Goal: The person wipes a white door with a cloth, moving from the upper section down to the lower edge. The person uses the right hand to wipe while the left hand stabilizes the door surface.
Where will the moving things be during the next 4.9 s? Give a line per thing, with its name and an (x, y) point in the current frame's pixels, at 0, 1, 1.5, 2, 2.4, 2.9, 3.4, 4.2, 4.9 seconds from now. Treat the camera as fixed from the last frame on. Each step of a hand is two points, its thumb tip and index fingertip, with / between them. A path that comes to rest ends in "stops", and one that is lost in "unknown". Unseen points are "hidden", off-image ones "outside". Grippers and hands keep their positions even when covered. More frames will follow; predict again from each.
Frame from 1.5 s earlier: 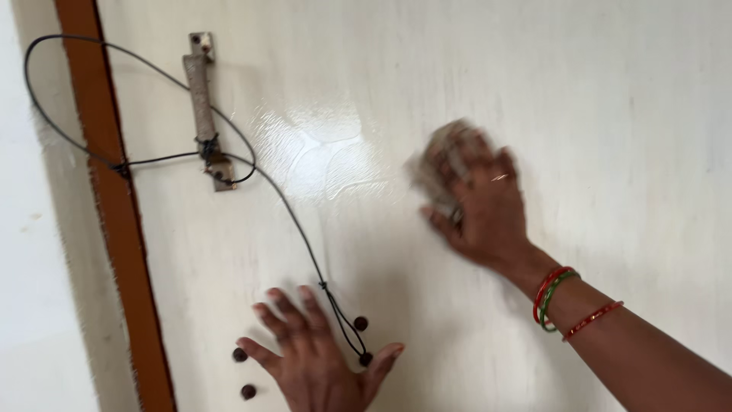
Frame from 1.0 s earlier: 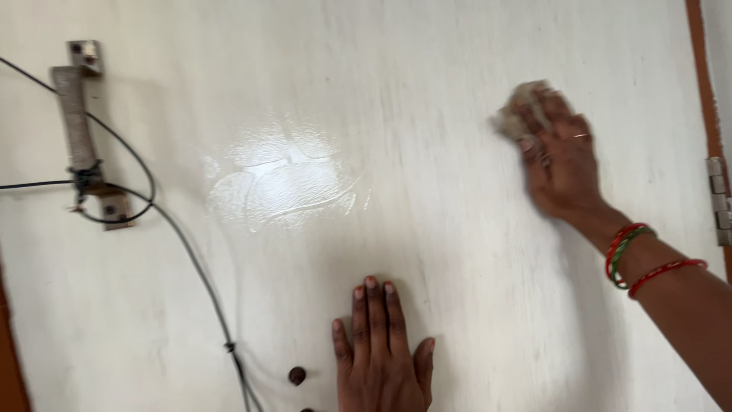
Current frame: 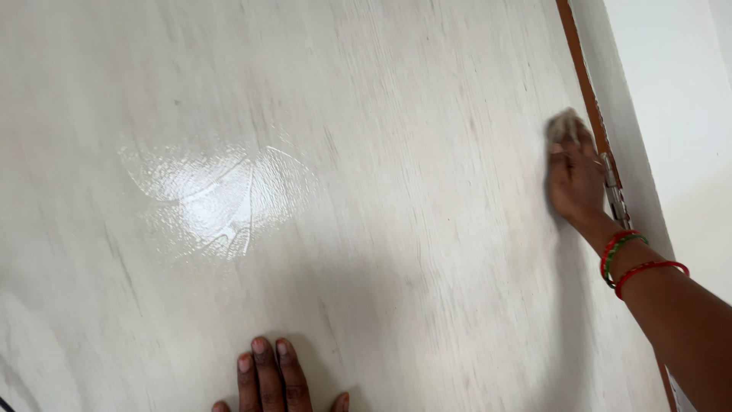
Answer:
beige cleaning cloth: (565, 129) (450, 237) (480, 284) (492, 351) (536, 392) outside outside outside outside
left hand: (338, 391)/(279, 344) (326, 411)/(271, 365) outside/(276, 395) outside outside outside outside outside outside
right hand: (556, 147)/(557, 125) (454, 270)/(437, 247) (478, 314)/(462, 287) (493, 389)/(482, 351) outside/(522, 401) outside outside outside outside

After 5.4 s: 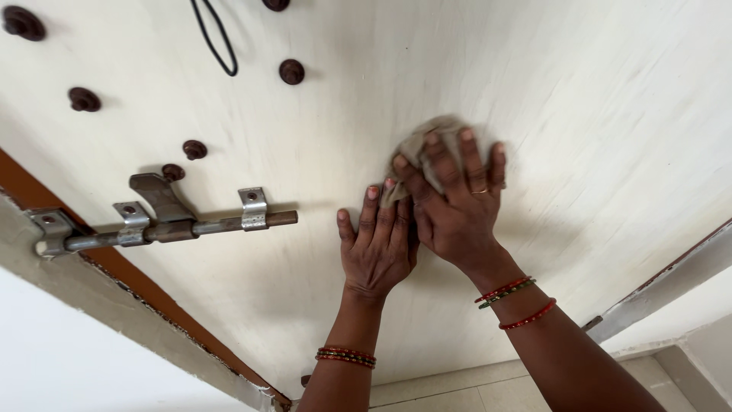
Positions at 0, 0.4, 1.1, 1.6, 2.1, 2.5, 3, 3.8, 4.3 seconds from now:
beige cleaning cloth: (435, 151) (378, 251) (288, 296) (204, 321) (188, 306) (218, 283) (317, 242) (232, 226) (141, 152)
metal sliding door bolt: (170, 227) (170, 227) (170, 227) (170, 227) (170, 227) (170, 227) (173, 313) (119, 370) outside
left hand: (409, 221)/(400, 187) (372, 304)/(369, 277) (268, 332)/(243, 304) (262, 393)/(231, 370) (223, 386)/(184, 370) (213, 367)/(173, 344) (189, 275)/(160, 231) (242, 326)/(239, 317) (228, 285)/(210, 253)
right hand: (424, 186)/(413, 150) (378, 278)/(357, 262) (308, 318)/(280, 305) (228, 353)/(206, 328) (209, 332)/(171, 319) (240, 316)/(201, 295) (338, 279)/(306, 250) (241, 257)/(203, 247) (183, 180)/(105, 154)

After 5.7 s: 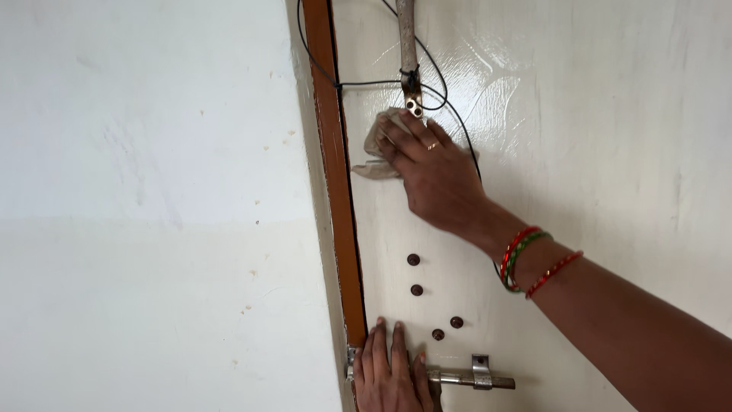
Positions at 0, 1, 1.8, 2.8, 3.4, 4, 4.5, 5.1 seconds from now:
beige cleaning cloth: (387, 140) (487, 231) (560, 368) (527, 164) (375, 92) (416, 90) outside outside
left hand: (416, 357)/(394, 324) (420, 312)/(410, 302) (468, 404)/(466, 392) (450, 354)/(439, 336) (306, 23)/outside (321, 31)/(317, 36) (316, 12)/(310, 20) (413, 12)/(408, 26)
right hand: (403, 174)/(379, 156) (513, 254)/(481, 228) (563, 403)/(545, 386) (523, 199)/(503, 187) (399, 123)/(377, 107) (431, 126)/(406, 95) (462, 4)/outside outside

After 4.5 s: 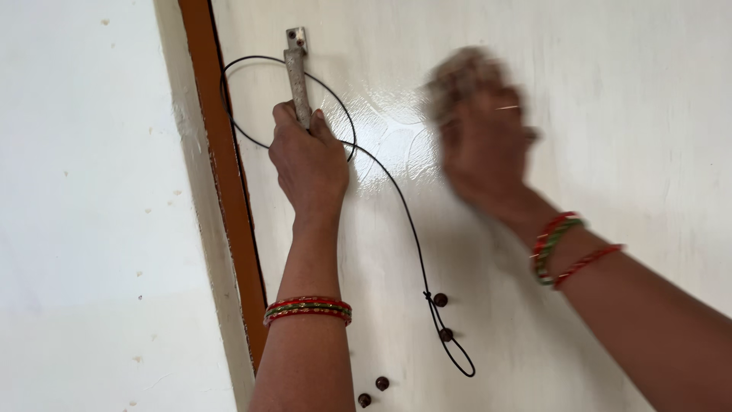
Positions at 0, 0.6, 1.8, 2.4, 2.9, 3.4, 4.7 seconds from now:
beige cleaning cloth: (463, 86) (557, 63) (687, 183) (618, 271) outside outside outside
left hand: (317, 117)/(308, 122) (409, 125)/(402, 134) (403, 129)/(395, 130) (584, 362)/(556, 293) outside/(529, 310) outside/(508, 319) outside/(456, 347)
right hand: (448, 120)/(456, 74) (555, 104)/(545, 64) (681, 225)/(671, 177) (619, 318)/(606, 271) outside outside outside

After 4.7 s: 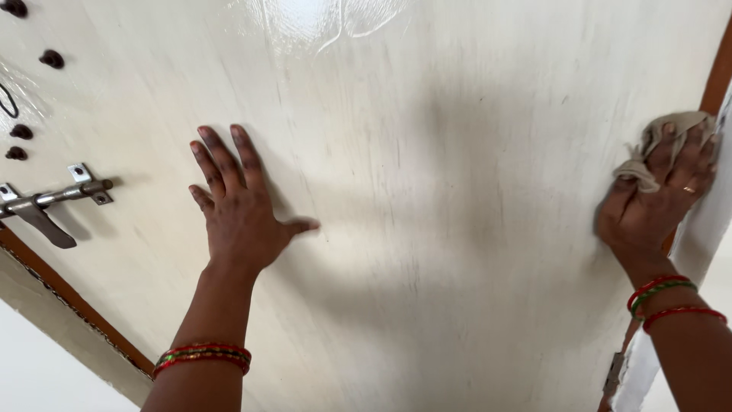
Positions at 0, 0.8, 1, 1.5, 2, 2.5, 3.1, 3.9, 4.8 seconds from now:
beige cleaning cloth: (666, 143) (367, 267) (467, 238) (592, 211) (503, 285) (548, 240) (655, 195) (555, 201) (606, 305)
left hand: (321, 229)/(232, 131) (350, 287)/(315, 197) (365, 314)/(310, 208) unknown
right hand: (626, 167)/(666, 127) (360, 292)/(350, 263) (441, 266)/(436, 231) (555, 226)/(587, 207) (489, 302)/(478, 277) (516, 263)/(532, 242) (619, 203)/(662, 176) (546, 202)/(553, 180) (548, 310)/(572, 288)

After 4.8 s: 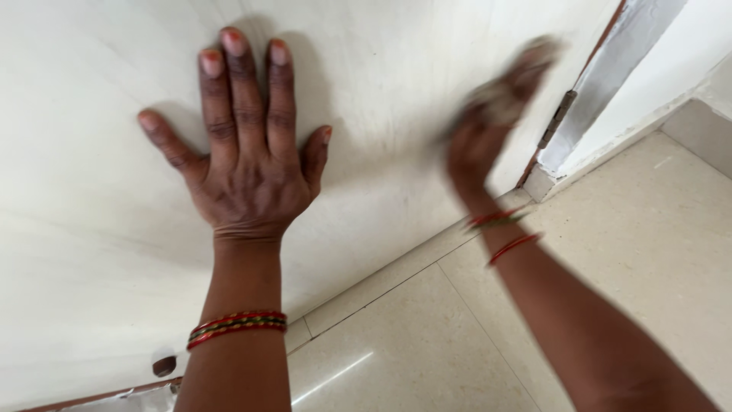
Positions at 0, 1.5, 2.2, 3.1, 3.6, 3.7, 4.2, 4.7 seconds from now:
beige cleaning cloth: (517, 80) (500, 168) (490, 198) (393, 260) (398, 242) (395, 265) (398, 230) (416, 245)
left hand: (319, 123)/(275, 48) (339, 151)/(297, 81) (349, 156)/(297, 94) (333, 168)/(289, 114) (337, 167)/(278, 113) (336, 172)/(278, 114) (339, 173)/(296, 96) (341, 160)/(298, 77)
right hand: (458, 108)/(481, 73) (488, 164)/(532, 151) (490, 193)/(500, 180) (390, 259)/(388, 253) (382, 267)/(372, 246) (397, 290)/(371, 281) (389, 252)/(361, 249) (424, 266)/(392, 262)

